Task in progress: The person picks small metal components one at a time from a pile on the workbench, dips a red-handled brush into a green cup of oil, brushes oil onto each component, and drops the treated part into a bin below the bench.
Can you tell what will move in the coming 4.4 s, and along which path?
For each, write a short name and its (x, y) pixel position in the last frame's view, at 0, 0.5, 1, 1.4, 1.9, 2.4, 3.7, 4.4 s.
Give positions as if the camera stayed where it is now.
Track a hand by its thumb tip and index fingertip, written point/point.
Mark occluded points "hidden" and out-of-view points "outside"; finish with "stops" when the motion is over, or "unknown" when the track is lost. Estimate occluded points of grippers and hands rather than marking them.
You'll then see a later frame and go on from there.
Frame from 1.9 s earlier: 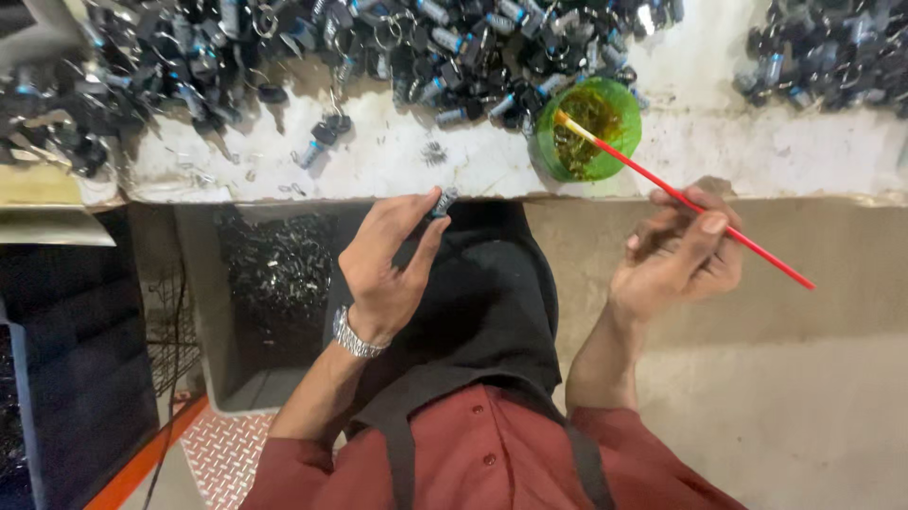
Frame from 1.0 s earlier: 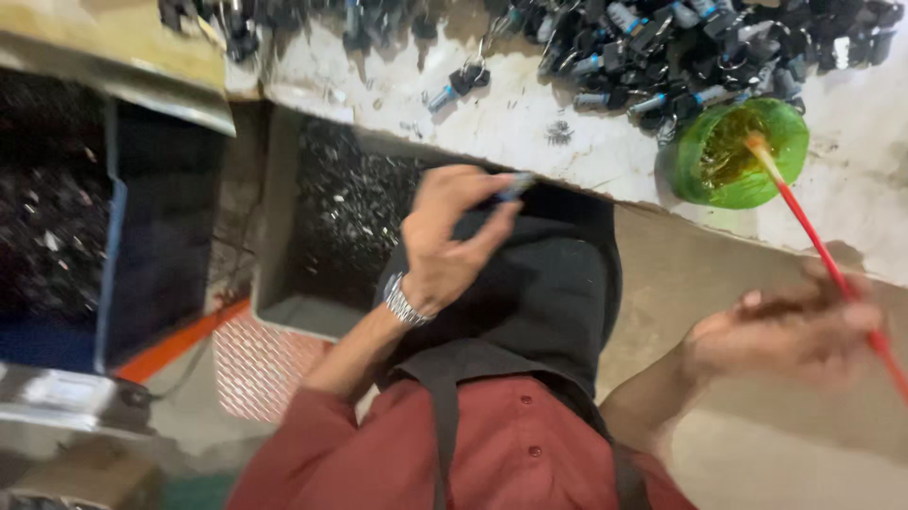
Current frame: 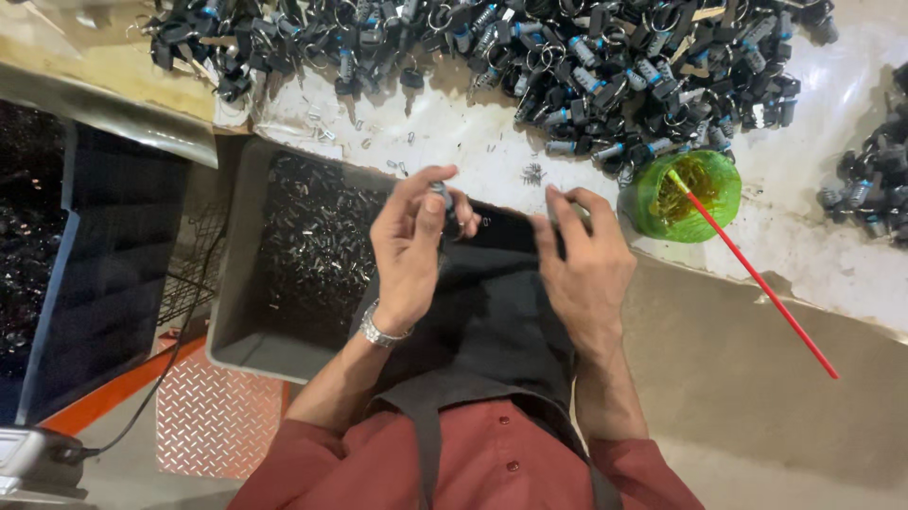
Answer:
red-handled brush: (752, 273) (752, 273) (752, 273) (752, 273) (781, 305) (685, 293) (750, 279) (750, 279)
grey and blue lock cylinder with key: (443, 198) (492, 201) (537, 243) (549, 245) (546, 250) (558, 240) hidden hidden
grey and blue lock cylinder with key: hidden hidden hidden hidden hidden hidden (382, 121) (524, 231)
left hand: (438, 198)/(454, 173) (489, 220)/(495, 182) (532, 256)/(534, 225) (533, 263)/(545, 236) (546, 264)/(553, 231) (557, 256)/(561, 223) (384, 136)/(368, 121) (513, 240)/(526, 211)
right hand: (531, 218)/(548, 184) (554, 207)/(562, 193) (556, 245)/(565, 236) (560, 253)/(576, 250) (790, 323)/(774, 295) (725, 321)/(701, 300) (511, 231)/(532, 186) (553, 257)/(560, 251)

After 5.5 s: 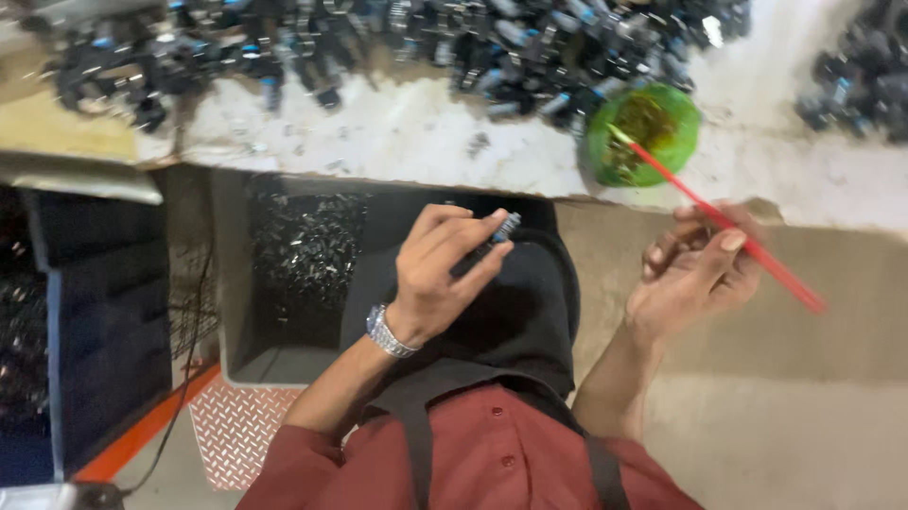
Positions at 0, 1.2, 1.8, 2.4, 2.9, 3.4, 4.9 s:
red-handled brush: (717, 217) (713, 215) (713, 215) (713, 215) (713, 215) (772, 237) (658, 157)
grey and blue lock cylinder with key: (321, 85) (321, 85) (370, 125) (498, 221) (511, 235) (510, 211) hidden
grey and blue lock cylinder with key: (270, 85) (270, 85) (270, 85) (270, 85) (270, 85) (270, 85) (274, 113)
left hand: (503, 245)/(498, 216) (352, 196)/(351, 163) (375, 148)/(359, 108) (492, 235)/(494, 213) (504, 249)/(503, 218) (506, 228)/(513, 201) (284, 128)/(255, 108)
right hand: (734, 235)/(722, 215) (678, 201)/(662, 204) (460, 213)/(456, 169) (518, 229)/(525, 219) (533, 229)/(549, 222) (797, 256)/(759, 233) (491, 212)/(525, 141)

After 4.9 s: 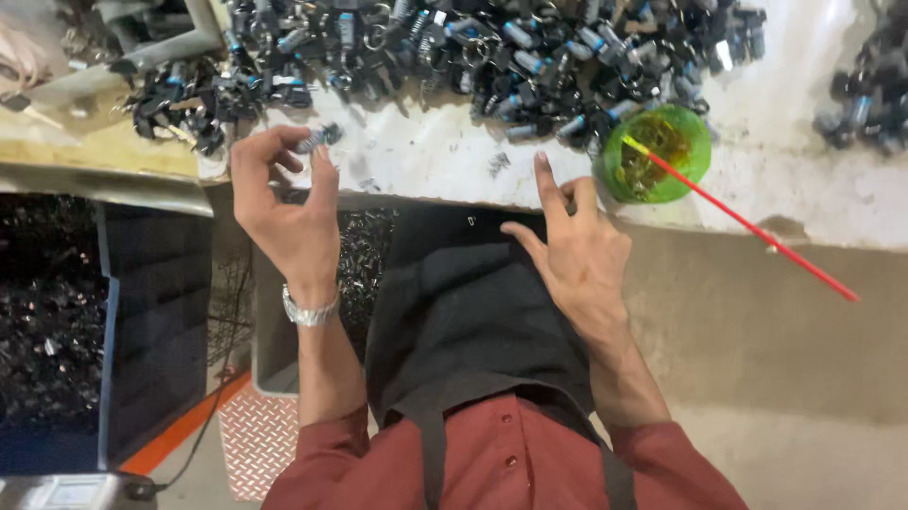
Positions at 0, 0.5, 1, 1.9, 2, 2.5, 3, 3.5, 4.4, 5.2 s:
red-handled brush: (739, 218) (739, 218) (739, 218) (739, 218) (742, 215) (665, 246) (712, 258) (746, 231) (727, 223) (727, 223)
grey and blue lock cylinder with key: (318, 139) (465, 182) (525, 231) (521, 232) (513, 226) (525, 217) (509, 216) (469, 227) hidden hidden
left hand: (326, 151)/(302, 134) (457, 209)/(465, 174) (519, 263)/(517, 221) (522, 252)/(520, 218) (518, 245)/(515, 211) (524, 234)/(514, 201) (512, 233)/(500, 200) (463, 239)/(451, 211) (370, 152)/(384, 115) (408, 99)/(403, 71)
right hand: (512, 228)/(544, 161) (548, 219)/(552, 216) (545, 221)/(551, 221) (687, 228)/(692, 225) (731, 237)/(734, 224) (708, 264)/(685, 246) (746, 277)/(722, 259) (789, 262)/(756, 239) (501, 202)/(508, 158) (525, 184)/(520, 167)

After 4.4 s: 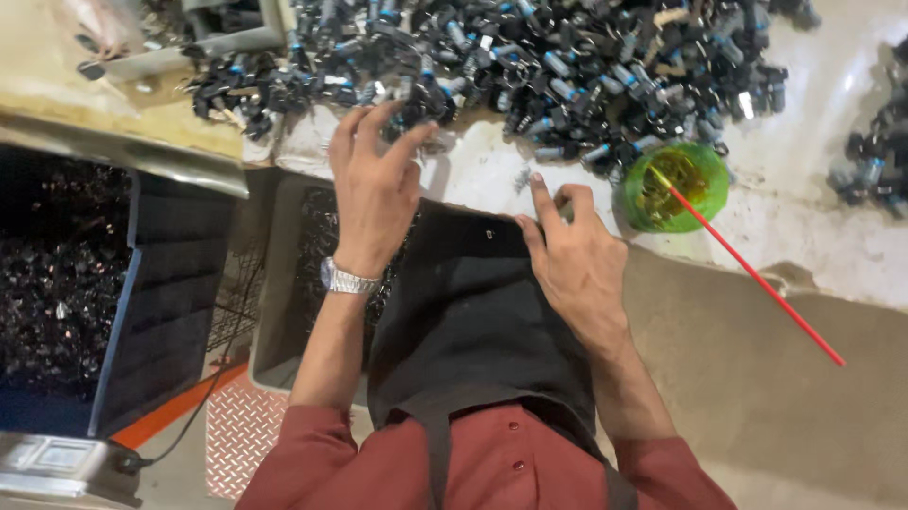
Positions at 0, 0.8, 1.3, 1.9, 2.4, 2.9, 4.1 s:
red-handled brush: (746, 266) (746, 266) (746, 266) (746, 266) (749, 266) (693, 278) (745, 264)
grey and blue lock cylinder with key: hidden (440, 102) (514, 208) (542, 254) (542, 251) (549, 242) hidden
left hand: (407, 160)/(426, 127) (450, 114)/(450, 88) (512, 226)/(509, 204) (527, 263)/(538, 252) (528, 254)/(541, 248) (532, 235)/(554, 237) (439, 186)/(429, 161)
right hand: (525, 221)/(537, 180) (550, 207)/(547, 190) (554, 229)/(559, 218) (556, 259)/(567, 253) (751, 280)/(746, 262) (749, 305)/(719, 289) (637, 256)/(642, 261)

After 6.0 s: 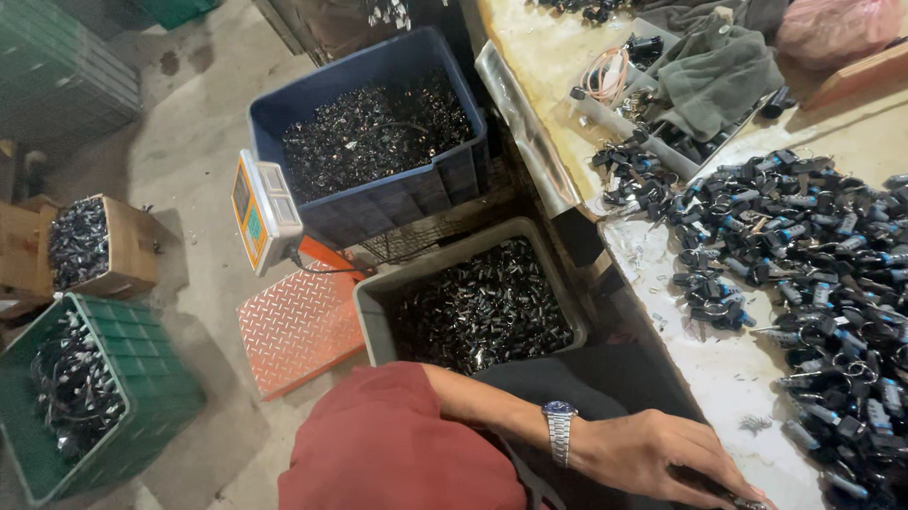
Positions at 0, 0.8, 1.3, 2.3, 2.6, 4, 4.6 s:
grey and blue lock cylinder with key: (746, 501) (734, 473) (722, 437) (738, 479) (740, 501) (758, 502) (713, 443)
left hand: (713, 508)/(738, 497) (723, 485)/(752, 463) (712, 446)/(735, 424) (723, 491)/(751, 468) (721, 509)/(750, 488) (741, 509)/(769, 487) (696, 446)/(720, 427)

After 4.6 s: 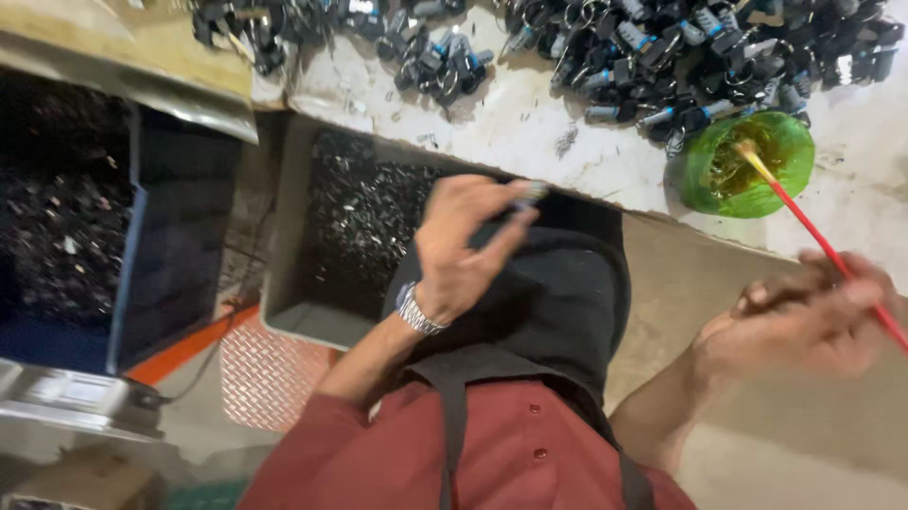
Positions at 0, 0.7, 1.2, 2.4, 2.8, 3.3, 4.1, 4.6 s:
red-handled brush: (827, 248) (822, 263) (822, 263) (821, 283) (746, 275) (856, 257) stops
grey and blue lock cylinder with key: hidden (465, 60) (586, 220) (597, 216) (597, 216) hidden hidden hidden
grey and blue lock cylinder with key: hidden hidden hidden hidden hidden hidden (498, 62) (483, 100)
left hand: (521, 211)/(517, 183) (464, 76)/(465, 45) (575, 238)/(584, 199) (590, 234)/(596, 200) (591, 232)/(596, 200) (473, 175)/(465, 138) (496, 82)/(487, 51) (491, 120)/(474, 80)
right hand: (870, 282)/(833, 262) (569, 206)/(617, 151) (623, 237)/(628, 224) (855, 308)/(816, 281) (785, 290)/(753, 280) (778, 241)/(762, 243) (569, 173)/(584, 138) (585, 182)/(587, 151)

